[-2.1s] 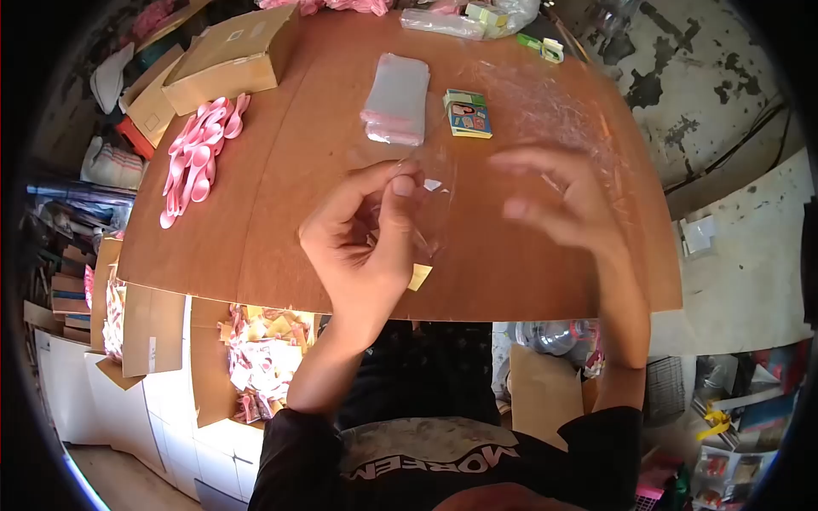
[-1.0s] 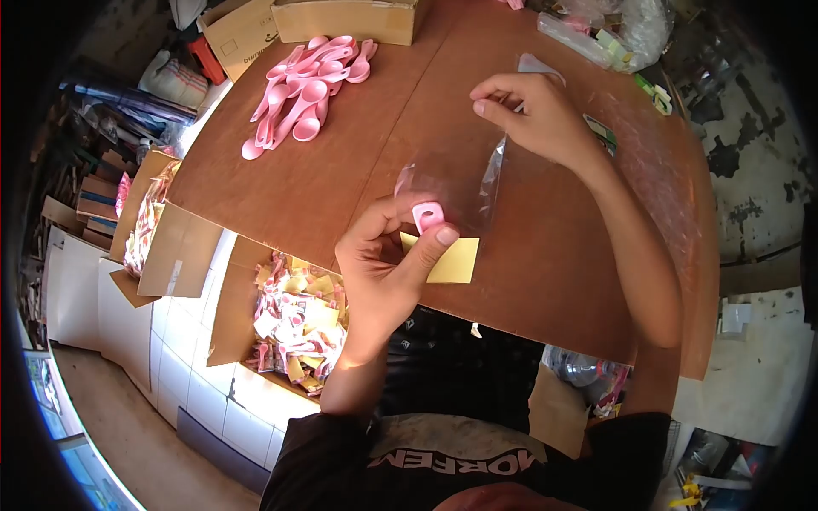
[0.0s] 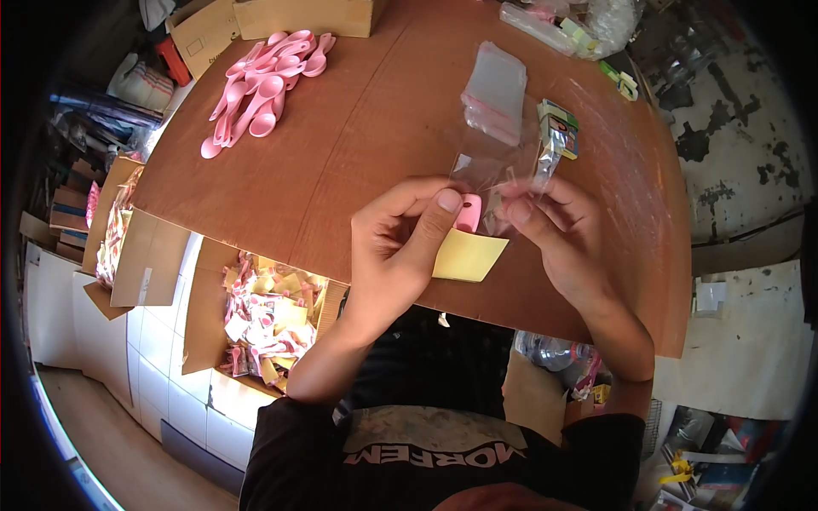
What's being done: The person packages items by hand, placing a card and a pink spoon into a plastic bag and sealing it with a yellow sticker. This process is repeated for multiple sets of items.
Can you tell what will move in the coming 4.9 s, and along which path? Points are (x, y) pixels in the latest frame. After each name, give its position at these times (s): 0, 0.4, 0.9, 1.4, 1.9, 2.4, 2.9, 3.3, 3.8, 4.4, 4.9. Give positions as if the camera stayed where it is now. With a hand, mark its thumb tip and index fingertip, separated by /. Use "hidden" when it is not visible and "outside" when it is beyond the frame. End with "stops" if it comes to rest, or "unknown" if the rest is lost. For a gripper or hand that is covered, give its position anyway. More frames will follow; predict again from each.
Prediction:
clear packet with pink spoon and card: (470, 236) (540, 274) (550, 272) (542, 277) (539, 277) (481, 338) (309, 312) hidden hidden hidden hidden
clear plastic bag: hidden hidden hidden hidden hidden hidden hidden (503, 95) (485, 180) (489, 239) (478, 226)
blue printed card with yellow back: hidden hidden hidden hidden hidden hidden hidden hidden (592, 142) (568, 132) (592, 134)
left hand: (457, 206)/(465, 190) (537, 234)/(540, 221) (544, 243)/(550, 228) (528, 246)/(547, 244) (534, 259)/(546, 244) (476, 338)/(495, 304) (297, 292)/(288, 273) (348, 358)/(366, 329) (447, 164)/(490, 149) (491, 220)/(497, 198) (481, 188)/(480, 192)
right hand: (509, 210)/(498, 197) (584, 251)/(578, 231) (595, 259)/(589, 246) (589, 265)/(584, 259) (573, 278)/(578, 263) (604, 379)/(630, 380) (564, 261)/(560, 263) (478, 155)/(485, 158) (504, 210)/(505, 208) (574, 160)/(576, 149) (621, 149)/(624, 144)

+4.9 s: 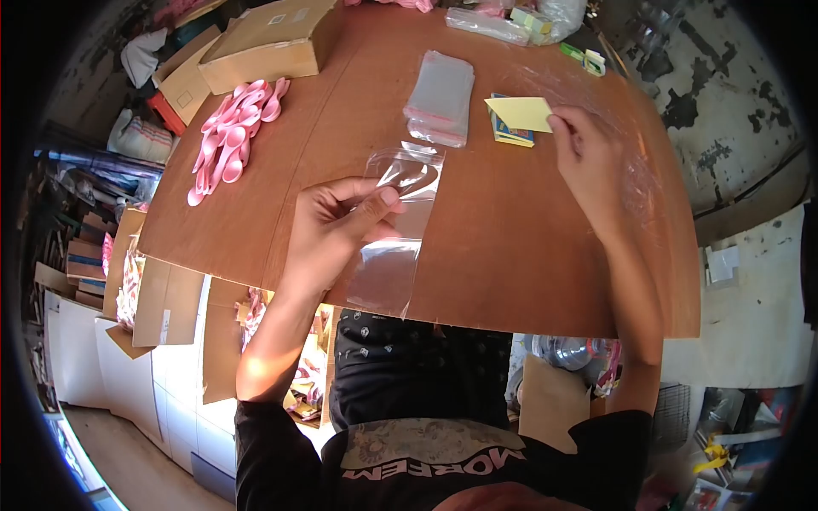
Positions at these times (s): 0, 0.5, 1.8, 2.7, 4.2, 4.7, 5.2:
clear plastic bag: (396, 230) (413, 248) (409, 260) (433, 223) (229, 256) (301, 244) (431, 253)
blue printed card with yellow back: (521, 114) (483, 159) (422, 251) (422, 234) (190, 252) (259, 235) (385, 230)
pink plastic spoon: hidden hidden hidden hidden (237, 117) (432, 263) (462, 264)
left hand: (389, 194)/(396, 198) (420, 215)/(424, 210) (443, 231)/(452, 215) (438, 222)/(428, 148) (188, 243)/(194, 221) (255, 219)/(258, 192) (413, 224)/(408, 193)
right hand: (556, 120)/(558, 114) (541, 158)/(541, 149) (453, 219)/(445, 210) (456, 221)/(444, 216) (265, 108)/(258, 95) (476, 289)/(486, 271) (498, 298)/(517, 292)

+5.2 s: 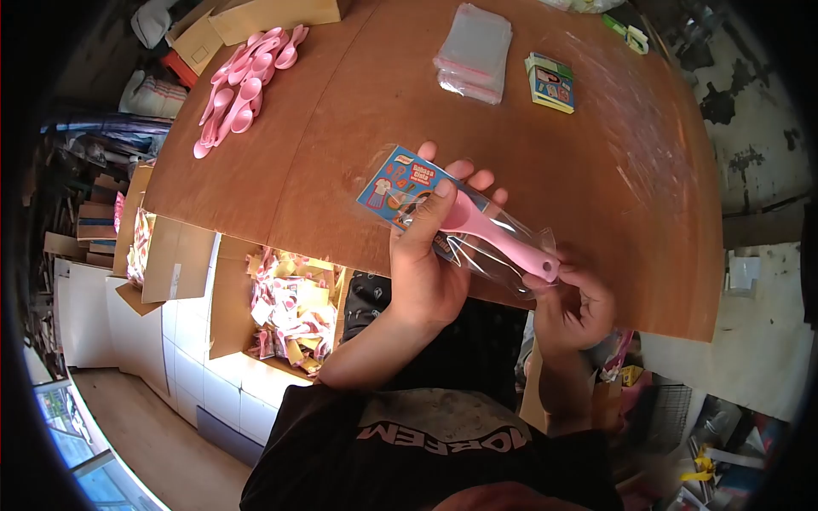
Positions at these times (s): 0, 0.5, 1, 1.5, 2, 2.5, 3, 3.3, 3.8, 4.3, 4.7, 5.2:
clear plastic bag: (460, 220) (477, 239) (579, 166) (498, 215) (528, 234) (525, 229) (540, 193) (579, 179) (517, 188) (502, 216) (497, 214) (497, 225)
blue printed card with yellow back: (409, 189) (460, 214) (556, 181) (483, 248) (511, 253) (504, 266) (511, 224) (561, 197) (506, 213) (497, 232) (492, 230) (494, 236)
pink plastic spoon: (492, 234) (488, 241) (569, 166) (528, 208) (545, 239) (550, 217) (555, 200) (604, 180) (539, 174) (524, 184) (521, 185) (520, 191)
left hand: (442, 184)/(437, 147) (493, 225)/(491, 163) (488, 209)/(453, 116) (499, 148)/(515, 131) (515, 198)/(544, 176) (506, 188)/(527, 148) (517, 151)/(529, 116) (531, 168)/(496, 58) (517, 200)/(501, 120) (484, 178)/(489, 167) (471, 174)/(478, 154) (464, 184)/(475, 166)
right hand: (528, 277)/(551, 273) (527, 306)/(544, 303) (604, 147)/(610, 131) (554, 144)/(549, 113) (596, 180)/(603, 176) (768, 151)/(749, 150) (616, 171)/(613, 142) (600, 160)/(605, 146) (557, 173)/(553, 153) (536, 180)/(527, 162) (541, 182)/(531, 164) (541, 195)/(531, 178)

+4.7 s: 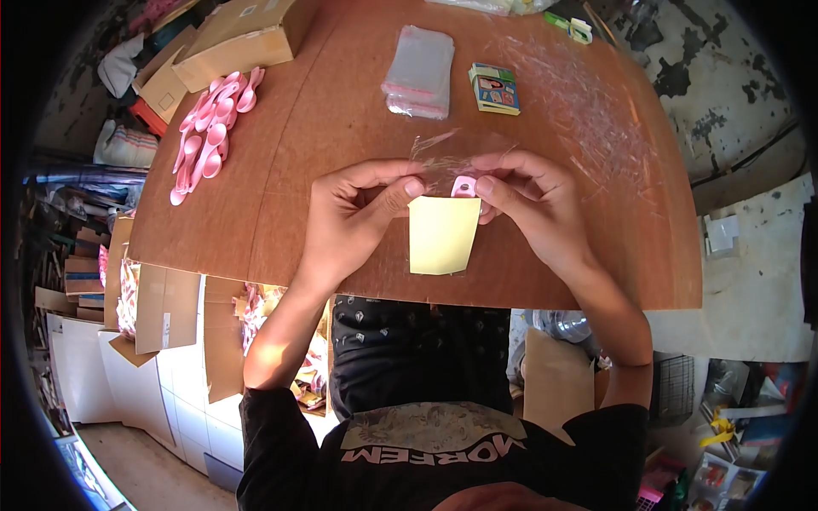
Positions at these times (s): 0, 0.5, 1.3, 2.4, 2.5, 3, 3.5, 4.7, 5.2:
clear plastic bag: (446, 220) (447, 230) (444, 234) (441, 220) (437, 219) (408, 226) hidden hidden hidden
blue printed card with yellow back: (444, 235) (446, 240) (439, 243) (440, 230) (435, 229) (406, 237) hidden hidden hidden
pink plastic spoon: (464, 189) (464, 195) (460, 200) (461, 184) (458, 182) (428, 179) hidden hidden hidden
left hand: (416, 187)/(421, 168) (412, 198)/(419, 179) (400, 196)/(415, 184) (417, 217)/(410, 164) (411, 217)/(407, 167) (378, 224)/(367, 168) (278, 321)/(267, 302) (389, 91)/(391, 64) (396, 81)/(406, 56)
right hand: (482, 183)/(472, 169) (484, 195)/(473, 182) (494, 200)/(473, 194) (476, 208)/(474, 180) (472, 207)/(471, 176) (433, 224)/(438, 157) (482, 245)/(470, 208) (431, 70)/(431, 70) (434, 74)/(434, 74)

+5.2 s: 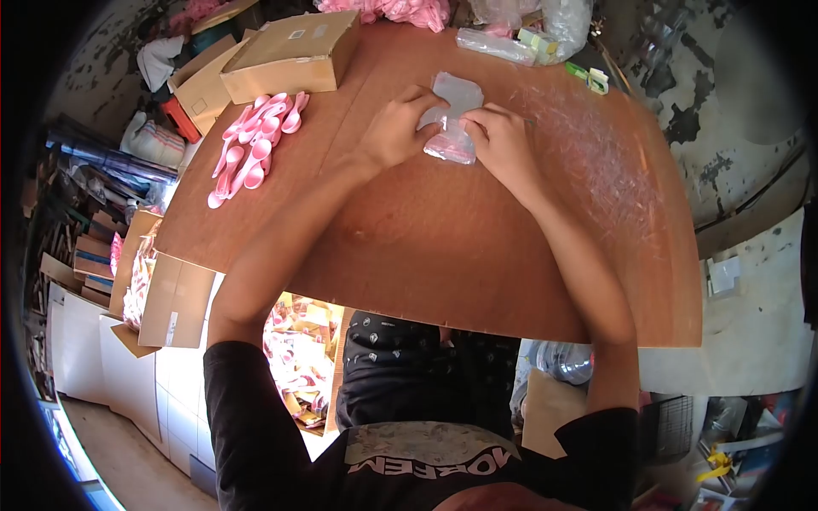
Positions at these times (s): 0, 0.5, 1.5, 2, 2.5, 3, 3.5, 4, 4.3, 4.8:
clear plastic bag: (451, 118) (443, 131) (413, 172) (430, 219) (432, 235) (430, 236) (429, 220) (456, 189) (393, 159) (227, 230)
blue printed card with yellow back: hidden hidden (526, 139) (482, 157) (455, 195) (446, 218) (438, 222) (397, 176) (373, 150) (211, 224)
left hand: (433, 126)/(444, 104) (405, 155)/(433, 132) (396, 155)/(399, 147) (432, 191)/(436, 192) (438, 218)/(439, 221) (448, 222)/(452, 218) (452, 199)/(462, 173) (473, 207)/(477, 173) (401, 238)/(407, 191) (216, 215)/(226, 198)
right hand: (467, 123)/(467, 123) (493, 109)/(492, 110) (545, 151)/(548, 139) (533, 149)/(534, 140) (494, 193)/(492, 180) (487, 194)/(482, 189) (473, 221)/(464, 189) (477, 240)/(468, 222) (456, 189)/(435, 172) (318, 251)/(310, 237)

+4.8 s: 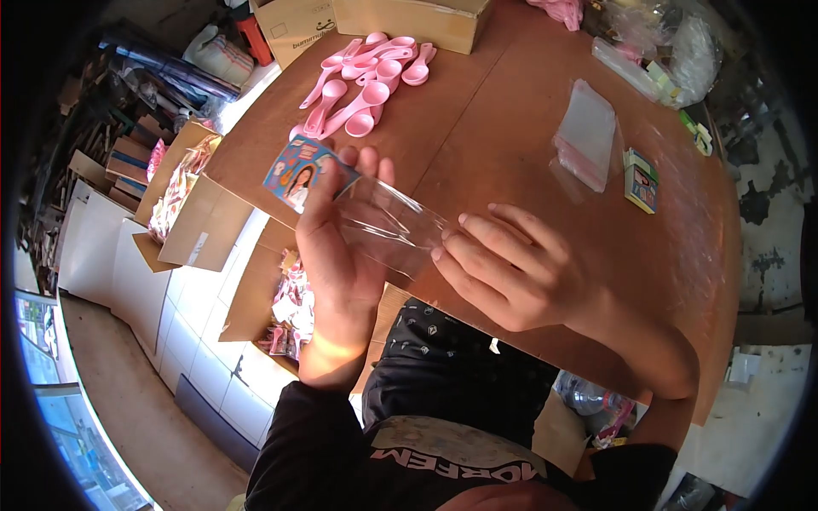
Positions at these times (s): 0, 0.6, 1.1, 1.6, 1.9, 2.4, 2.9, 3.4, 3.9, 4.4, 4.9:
clear plastic bag: (371, 215) (337, 209) (409, 213) (519, 259) (552, 280) (560, 295) (576, 308) (581, 316) (574, 306) (663, 322) (650, 328)
blue printed card with yellow back: (307, 176) (285, 183) (351, 175) (467, 214) (512, 233) (528, 251) (549, 270) (553, 282) (557, 266) (637, 296) (633, 355)
pink plastic spoon: hidden hidden (534, 156) (590, 317) (602, 321) (595, 320) (598, 338) (594, 343) (586, 330) (675, 326) (652, 329)
pink plastic spoon: (418, 66) (419, 69) (438, 80) stops
left hand: (321, 167)/(339, 147) (301, 174)/(310, 159) (370, 171)/(379, 153) (505, 215)/(505, 197) (554, 242)/(549, 224) (564, 263)/(574, 252) (579, 276)/(589, 275) (594, 298)/(603, 294) (599, 299)/(601, 290) (587, 293)/(594, 263) (672, 304)/(678, 272)
right hand: (463, 262)/(459, 242) (436, 60)/(415, 50) (555, 157)/(541, 149) (616, 341)/(620, 330) (624, 350)/(627, 343) (608, 361)/(619, 359) (601, 385)/(617, 389) (593, 391)/(599, 400) (586, 375)/(589, 382) (703, 353)/(712, 356) (689, 313)/(688, 296)

